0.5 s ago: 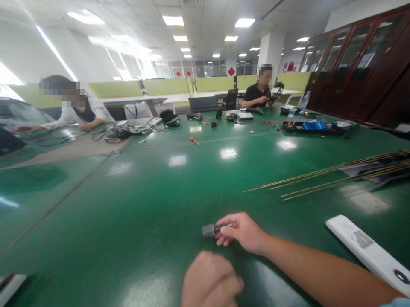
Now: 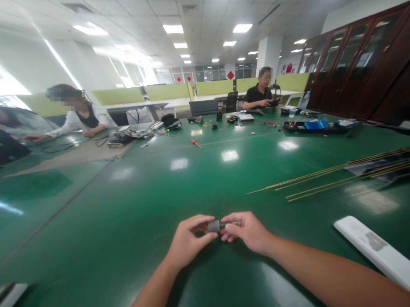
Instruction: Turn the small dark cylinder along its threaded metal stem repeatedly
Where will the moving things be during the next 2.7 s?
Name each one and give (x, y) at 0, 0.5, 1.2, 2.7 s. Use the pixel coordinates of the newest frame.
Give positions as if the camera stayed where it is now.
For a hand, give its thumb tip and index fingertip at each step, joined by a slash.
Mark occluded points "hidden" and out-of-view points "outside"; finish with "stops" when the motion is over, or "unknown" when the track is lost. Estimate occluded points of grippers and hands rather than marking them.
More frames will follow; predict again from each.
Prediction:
left hand: (216, 235)/(215, 222) (212, 233)/(212, 225) (212, 232)/(210, 226) (205, 232)/(204, 224)

